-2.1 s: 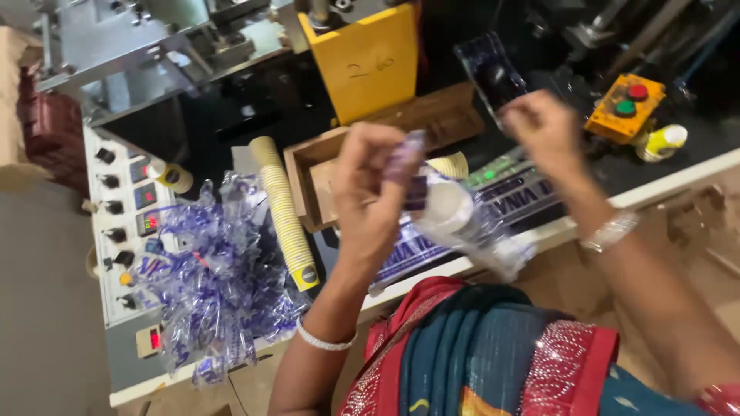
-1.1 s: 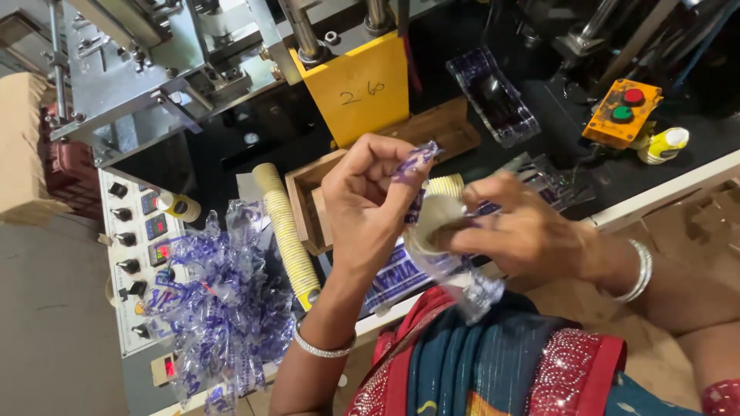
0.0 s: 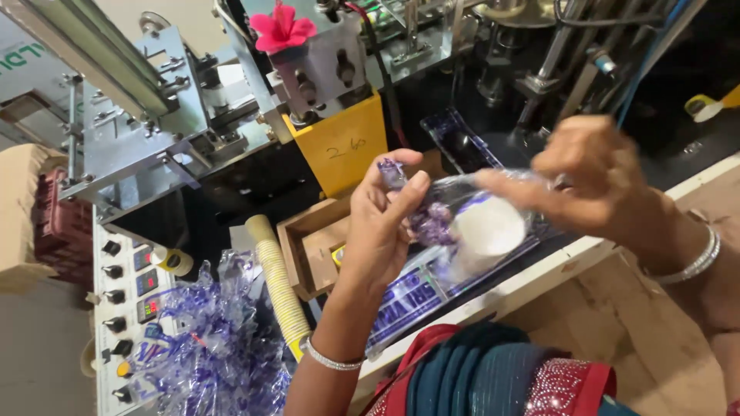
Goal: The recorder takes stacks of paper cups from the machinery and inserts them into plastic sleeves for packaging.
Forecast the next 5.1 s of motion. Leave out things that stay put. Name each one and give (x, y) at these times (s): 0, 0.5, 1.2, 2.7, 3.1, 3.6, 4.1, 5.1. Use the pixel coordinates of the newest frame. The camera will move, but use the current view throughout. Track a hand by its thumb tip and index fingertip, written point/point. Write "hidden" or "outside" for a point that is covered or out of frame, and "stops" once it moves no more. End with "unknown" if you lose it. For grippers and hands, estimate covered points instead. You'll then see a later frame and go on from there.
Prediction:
paper cup stack in a printed plastic sleeve: (483, 233) (567, 299) (522, 185) (491, 286) (440, 317) (316, 374) outside hidden
stack of yellow paper cups: (385, 247) (385, 247) (385, 247) (385, 247) (385, 247) (385, 247) (385, 247) (371, 225)
long stack of yellow paper cups: (280, 287) (280, 287) (280, 287) (280, 287) (280, 287) (280, 287) (280, 287) (287, 300)
left hand: (415, 182)/(409, 159) (470, 330)/(472, 336) (493, 223)/(523, 168) (464, 250)/(458, 224) (440, 284)/(431, 265) (391, 372)/(344, 318) (237, 378)/(214, 375) (327, 362)/(298, 350)
right hand: (500, 189)/(488, 185) (581, 222)/(581, 214) (603, 182)/(565, 164) (474, 225)/(470, 219) (471, 270)/(480, 271) (369, 236)/(359, 241) (429, 201)/(423, 201) (322, 246)/(307, 233)

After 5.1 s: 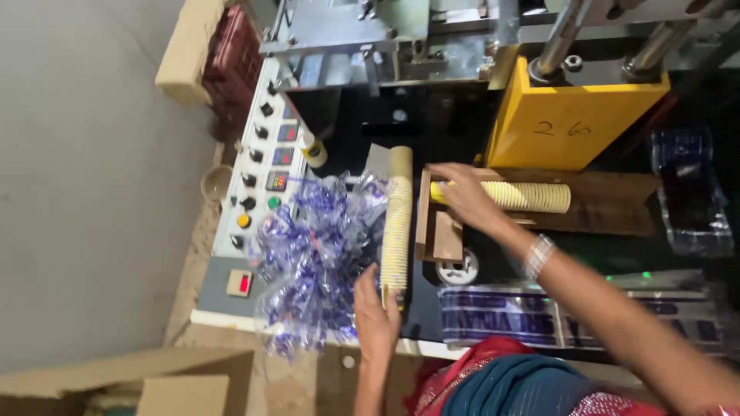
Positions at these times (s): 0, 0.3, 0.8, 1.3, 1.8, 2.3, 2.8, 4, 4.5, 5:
stack of yellow paper cups: (503, 195) (509, 176) (509, 176) (509, 176) (534, 171) (526, 171) (519, 180) stops
long stack of yellow paper cups: (398, 225) (388, 231) (573, 238) (525, 216) (544, 221) (560, 218) (567, 214) (552, 232) stops
clear plastic sleeve with purple print: hidden hidden hidden hidden hidden hidden hidden hidden (403, 193) (632, 177)
left hand: (390, 290)/(372, 266) (407, 306)/(370, 272) (488, 246)/(517, 222) (574, 239)/(620, 222) (545, 212)/(564, 193) (562, 190)/(613, 174) (530, 223)/(550, 189) (334, 246)/(326, 231) (349, 233)/(348, 205) (425, 234)/(392, 167)
right hand: (439, 187)/(430, 167) (390, 161)/(381, 143) (666, 235)/(669, 233) (613, 240)/(628, 207) (579, 186)/(609, 151) (606, 187)/(620, 178) (673, 213)/(683, 209) (499, 171)/(498, 166) (442, 179)/(438, 181) outside

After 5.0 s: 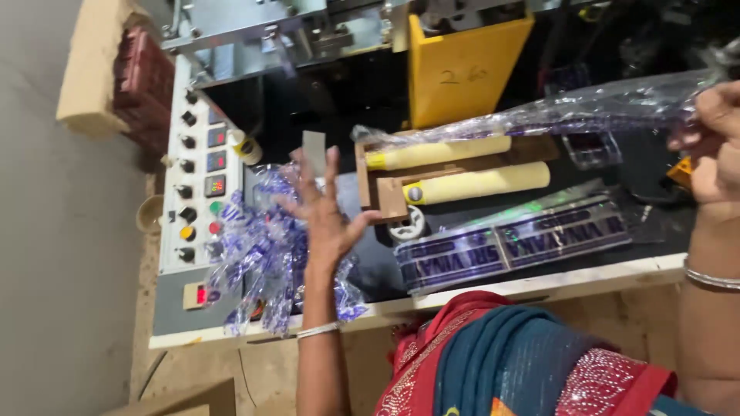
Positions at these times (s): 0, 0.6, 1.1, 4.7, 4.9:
clear plastic sleeve with purple print: (543, 116) (543, 185) (474, 218) hidden (578, 210)
left hand: (374, 214)/(324, 155) (460, 203)/(450, 203) (423, 209)/(429, 207) unknown
right hand: (706, 95)/(709, 102) (518, 198)/(515, 148) (495, 223)/(483, 217) (625, 262)/(595, 224) (691, 241)/(670, 217)

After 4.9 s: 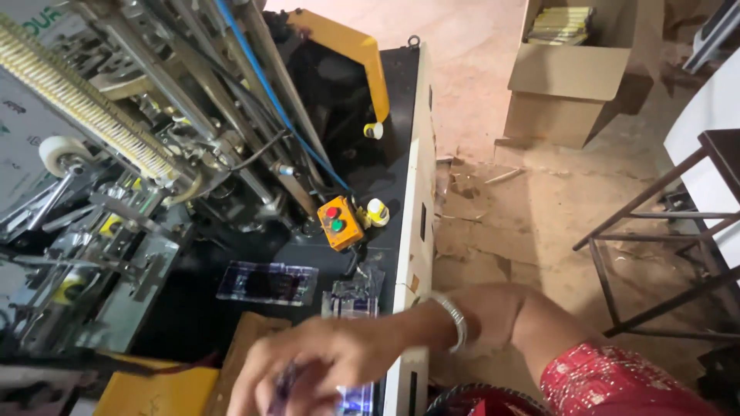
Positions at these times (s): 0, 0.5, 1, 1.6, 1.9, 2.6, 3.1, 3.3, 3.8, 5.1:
stack of yellow paper cups: hidden (360, 390) (405, 255) (343, 395) (331, 385) outside outside outside hidden hidden
long stack of yellow paper cups: (87, 121) (87, 121) (87, 121) (87, 121) (87, 121) hidden hidden hidden hidden (128, 16)
clear plastic sleeve with purple print: (289, 387) (356, 389) (400, 252) (340, 392) (329, 382) outside outside outside hidden hidden
right hand: outside/(265, 415) (338, 376)/(329, 375) (328, 304)/(313, 295) (282, 380)/(247, 362) (312, 340)/(301, 344) (325, 382)/(293, 344) outside outside (306, 293)/(311, 292) (98, 33)/outside

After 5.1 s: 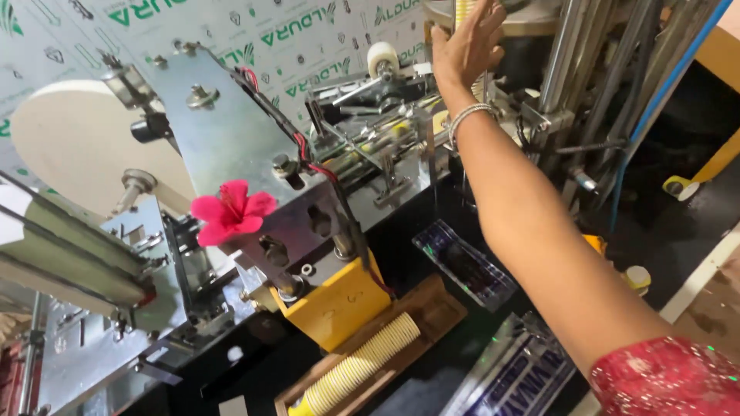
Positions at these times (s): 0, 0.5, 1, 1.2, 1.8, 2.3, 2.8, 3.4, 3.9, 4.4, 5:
long stack of yellow paper cups: (355, 366) (355, 366) (355, 366) (355, 366) (355, 366) (355, 366) (370, 363) (362, 358) (356, 354) stops
long stack of yellow paper cups: (466, 14) (492, 177) (516, 325) (438, 363) (435, 364) (415, 384) (416, 368) stops
small bunch of yellow paper cups: hidden hidden hidden hidden hidden (507, 297) (500, 296) (490, 295) hidden hidden hidden

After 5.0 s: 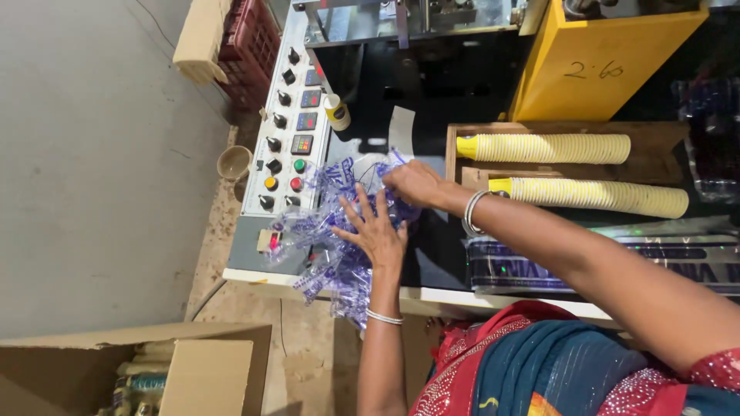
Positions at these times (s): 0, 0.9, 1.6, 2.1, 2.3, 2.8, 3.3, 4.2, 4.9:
long stack of yellow paper cups: (543, 148) (543, 148) (543, 148) (543, 148) (543, 148) (543, 148) (543, 148) (543, 148) (562, 144)
clear plastic sleeve with purple print: (393, 173) (667, 187) (680, 240) (710, 214) (649, 204) (623, 214) (574, 231) (583, 259) (553, 210)
left hand: (408, 226)/(382, 191) (505, 211)/(503, 174) (625, 169)/(603, 171) (623, 200)/(624, 194) (589, 188)/(588, 178) (519, 175)/(517, 170) (475, 173)/(474, 168) (517, 185)/(508, 185) (495, 157)/(479, 139)
right hand: (398, 191)/(394, 186) outside (663, 215)/(682, 177) (661, 204)/(663, 206) (675, 211)/(680, 189) outside/(739, 228) (710, 178)/(718, 173) (715, 154)/(708, 153) (588, 164)/(625, 119)

